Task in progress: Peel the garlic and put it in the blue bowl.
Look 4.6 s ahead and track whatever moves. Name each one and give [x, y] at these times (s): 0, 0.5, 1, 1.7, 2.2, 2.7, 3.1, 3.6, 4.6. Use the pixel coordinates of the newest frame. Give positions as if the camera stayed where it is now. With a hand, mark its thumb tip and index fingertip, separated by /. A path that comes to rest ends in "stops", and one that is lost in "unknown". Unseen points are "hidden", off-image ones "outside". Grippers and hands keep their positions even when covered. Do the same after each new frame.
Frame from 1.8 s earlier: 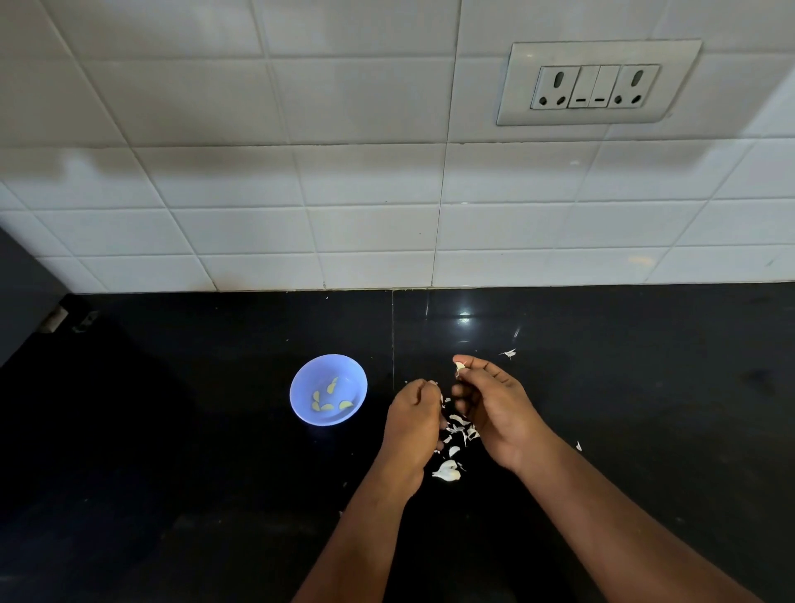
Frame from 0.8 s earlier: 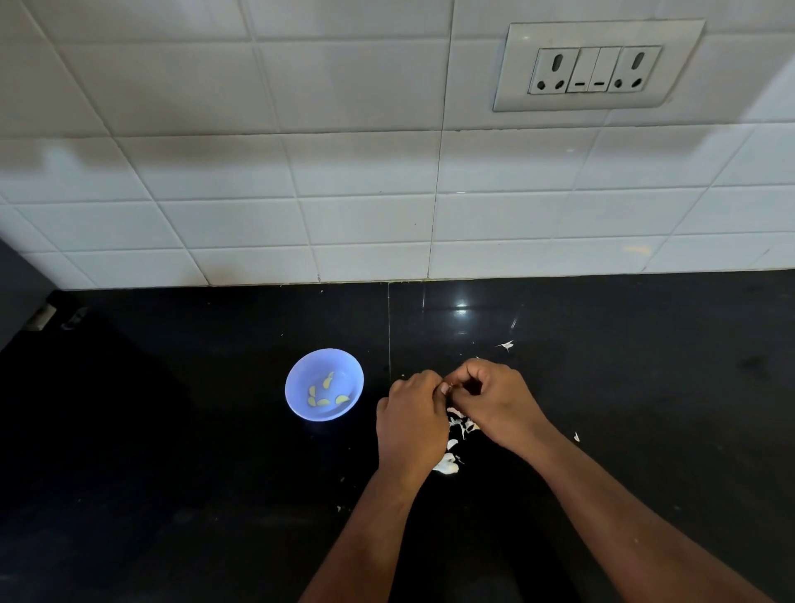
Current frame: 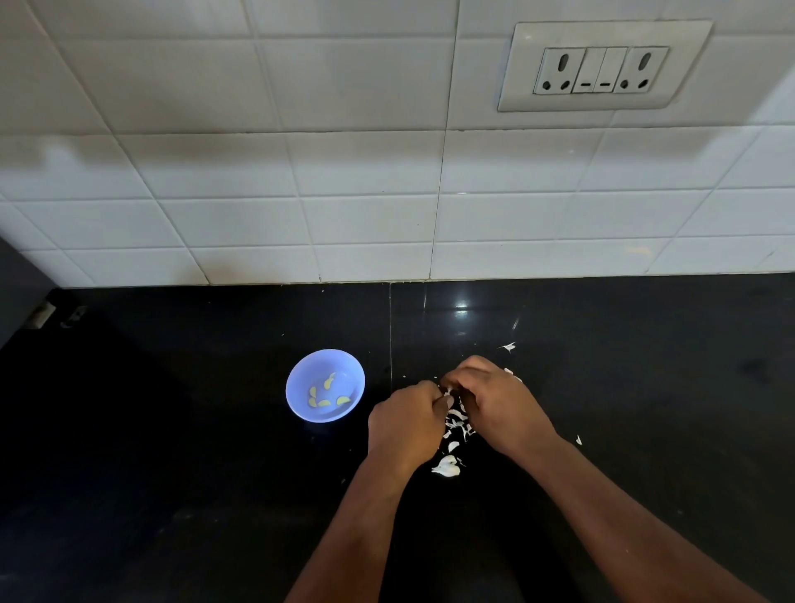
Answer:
small garlic clove: [447, 394] [454, 380] [461, 386] [454, 389] [456, 386] [444, 382] [451, 381] [461, 372] [474, 374]
left hand: [448, 392]/[439, 405] [447, 382]/[452, 396] [455, 381]/[461, 387] [434, 383]/[443, 391] [447, 387]/[454, 385] [433, 380]/[438, 384] [433, 387]/[438, 399] [443, 380]/[452, 372] [433, 394]/[432, 417]
right hand: [462, 392]/[444, 384] [455, 383]/[442, 379] [463, 373]/[462, 386] [461, 389]/[451, 383] [465, 383]/[457, 385] [454, 382]/[444, 383] [458, 384]/[448, 378] [465, 376]/[458, 373] [474, 378]/[468, 371]

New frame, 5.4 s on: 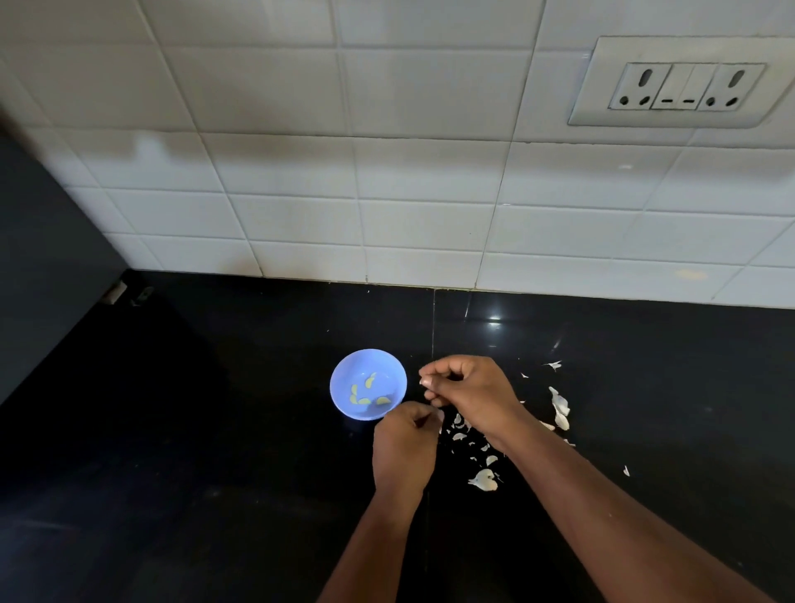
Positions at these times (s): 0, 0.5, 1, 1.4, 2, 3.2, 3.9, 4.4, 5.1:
small garlic clove: [424, 382] [396, 391] [367, 401] stops
plump garlic clove: [525, 446] [525, 446] [525, 446] [523, 441] [527, 407] [504, 356] [504, 373] [503, 388] [502, 388]
left hand: [437, 414]/[444, 419] [449, 428]/[457, 431] [510, 443]/[501, 424] [490, 404]/[479, 367] [527, 417]/[526, 400] [464, 387]/[465, 381] [471, 391]/[473, 385] [496, 387]/[504, 393] [497, 388]/[491, 393]
right hand: [427, 379]/[423, 376] [410, 366]/[398, 367] [540, 427]/[536, 425] [521, 437]/[522, 432] [526, 407]/[520, 399] [508, 357]/[505, 362] [518, 388]/[512, 390] [507, 388]/[496, 391] [504, 396]/[490, 399]

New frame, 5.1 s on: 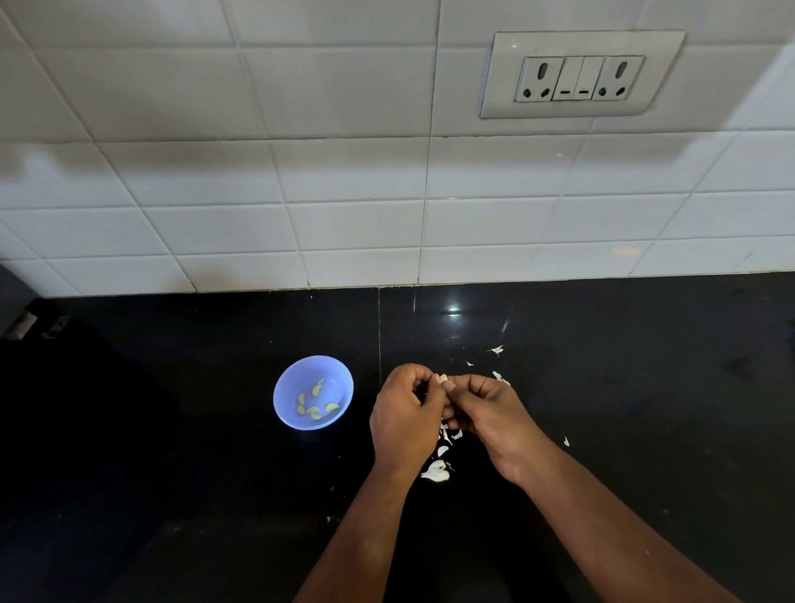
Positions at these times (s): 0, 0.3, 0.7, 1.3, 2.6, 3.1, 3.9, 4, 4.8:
plump garlic clove: [442, 379] [445, 378] [447, 383] [447, 385] [440, 378] [449, 375] stops
left hand: [438, 380]/[433, 385] [415, 384]/[417, 398] [429, 390]/[434, 393] [438, 380]/[446, 387] [423, 391]/[437, 393] [436, 386]/[431, 405] [442, 369]/[456, 393] [437, 375]/[453, 394] [449, 379]/[455, 377]
right hand: [445, 386]/[434, 391] [447, 381]/[442, 389] [455, 383]/[447, 385] [460, 385]/[448, 394] [450, 383]/[440, 377] [461, 380]/[457, 376] [458, 354]/[439, 388] [462, 352]/[450, 388] [461, 368]/[451, 372]

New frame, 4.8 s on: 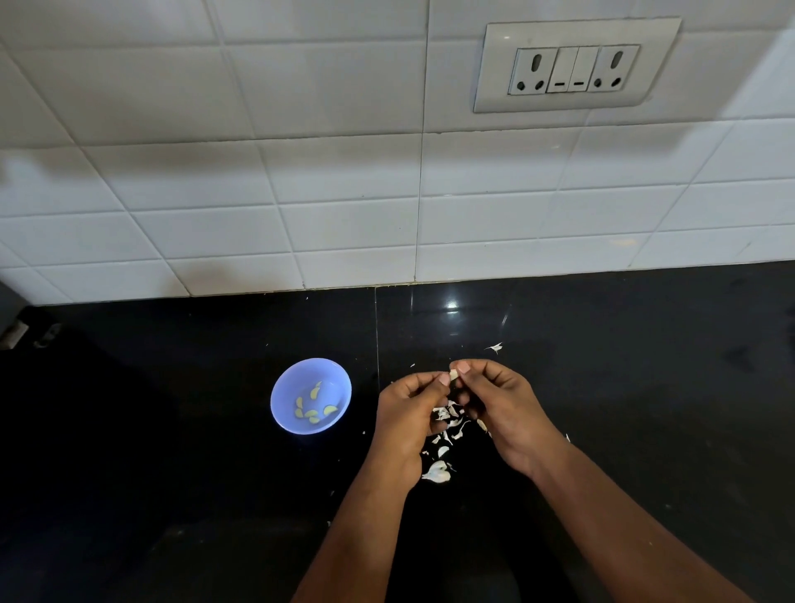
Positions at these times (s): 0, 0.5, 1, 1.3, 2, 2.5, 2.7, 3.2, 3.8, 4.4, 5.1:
plump garlic clove: [453, 374] [445, 376] [454, 364] [453, 364] [449, 378] [450, 387] [450, 398] [444, 390] [447, 400] [449, 388] [446, 374]
left hand: [448, 379]/[454, 378] [436, 377]/[442, 379] [438, 384]/[441, 411] [430, 405]/[442, 410] [441, 378]/[447, 387] [444, 388]/[453, 395] [443, 394]/[440, 404] [435, 386]/[440, 397] [443, 395]/[452, 414] [443, 389]/[450, 386] [440, 382]/[439, 371]
right hand: [460, 368]/[449, 372] [451, 381]/[445, 376] [460, 373]/[455, 365] [464, 373]/[457, 368] [457, 383]/[451, 388] [452, 391]/[450, 407] [453, 398]/[463, 414] [457, 397]/[455, 402] [454, 400]/[468, 410] [463, 386]/[454, 383] [452, 383]/[449, 373]

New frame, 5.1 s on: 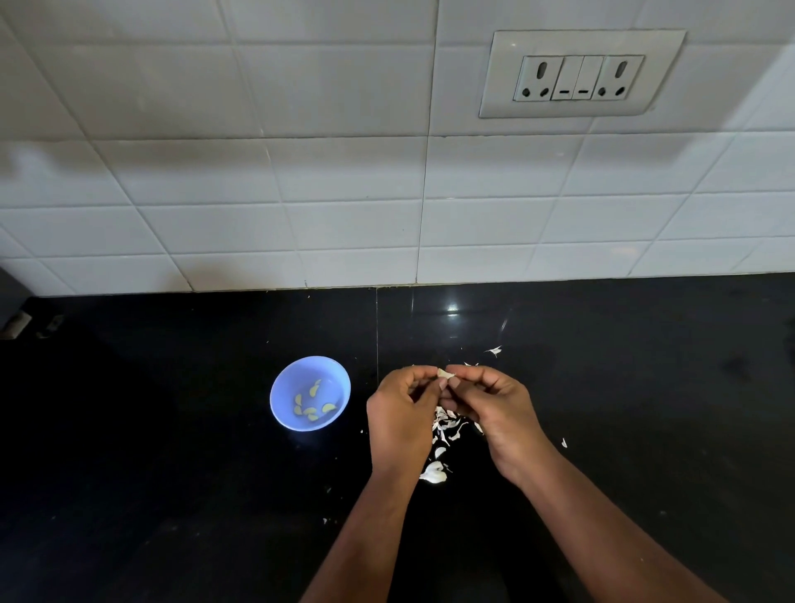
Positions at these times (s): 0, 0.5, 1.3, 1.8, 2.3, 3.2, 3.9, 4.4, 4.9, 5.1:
plump garlic clove: [445, 374] [448, 373] [451, 366] [449, 368] [444, 380] [455, 379] [453, 386] [438, 393] [458, 392] [458, 393]
left hand: [438, 382]/[438, 372] [437, 380]/[442, 378] [426, 385]/[427, 382] [438, 380]/[440, 374] [441, 385]/[439, 397] [422, 395]/[415, 420] [446, 390]/[451, 398] [427, 391]/[440, 400] [424, 385]/[426, 413] [419, 403]/[428, 397]
right hand: [451, 384]/[448, 373] [454, 381]/[450, 370] [458, 372]/[452, 361] [457, 372]/[451, 363] [451, 385]/[445, 379] [461, 384]/[451, 375] [458, 388]/[455, 381] [447, 398]/[440, 392] [464, 391]/[456, 387] [463, 396]/[456, 385]

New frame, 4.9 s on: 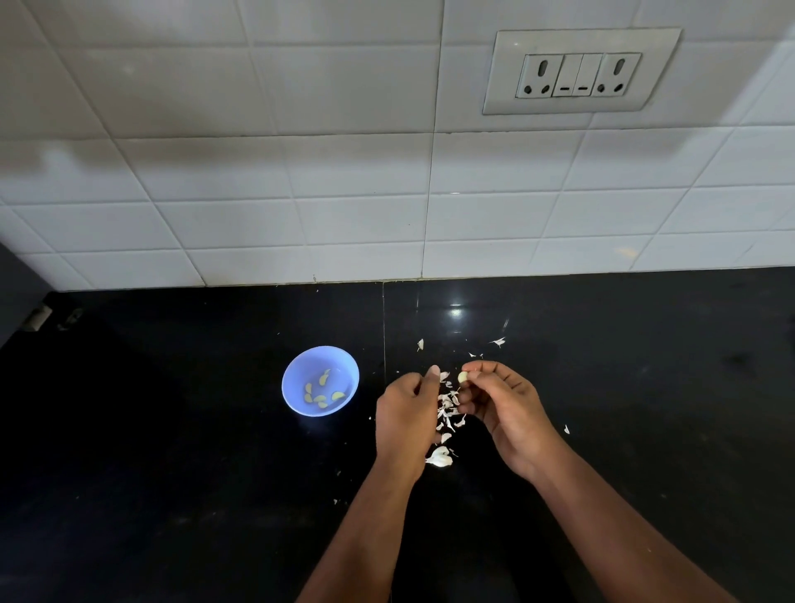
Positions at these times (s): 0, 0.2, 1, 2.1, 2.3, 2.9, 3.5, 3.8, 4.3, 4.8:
plump garlic clove: [463, 377] [463, 378] [436, 392] [318, 375] stops
white-skinned garlic clove: [441, 454] [441, 454] [441, 454] [441, 454] [438, 458] [446, 418] [454, 405] [444, 384] [436, 387] [432, 381]
left hand: [430, 371]/[432, 398] [425, 389]/[434, 383] [424, 397]/[434, 399] [306, 373]/[306, 365] [327, 368]/[326, 353] [440, 419]/[445, 415] [447, 409]/[454, 405] [437, 393]/[443, 393] [431, 389]/[433, 385] [427, 380]/[431, 383]
right hand: [469, 377]/[461, 372] [468, 381]/[461, 371] [441, 399]/[440, 393] [425, 396]/[438, 416] [426, 466]/[429, 449] [451, 411]/[442, 403] [458, 396]/[458, 380] [455, 393]/[445, 384] [441, 395]/[433, 393] [439, 379]/[429, 381]

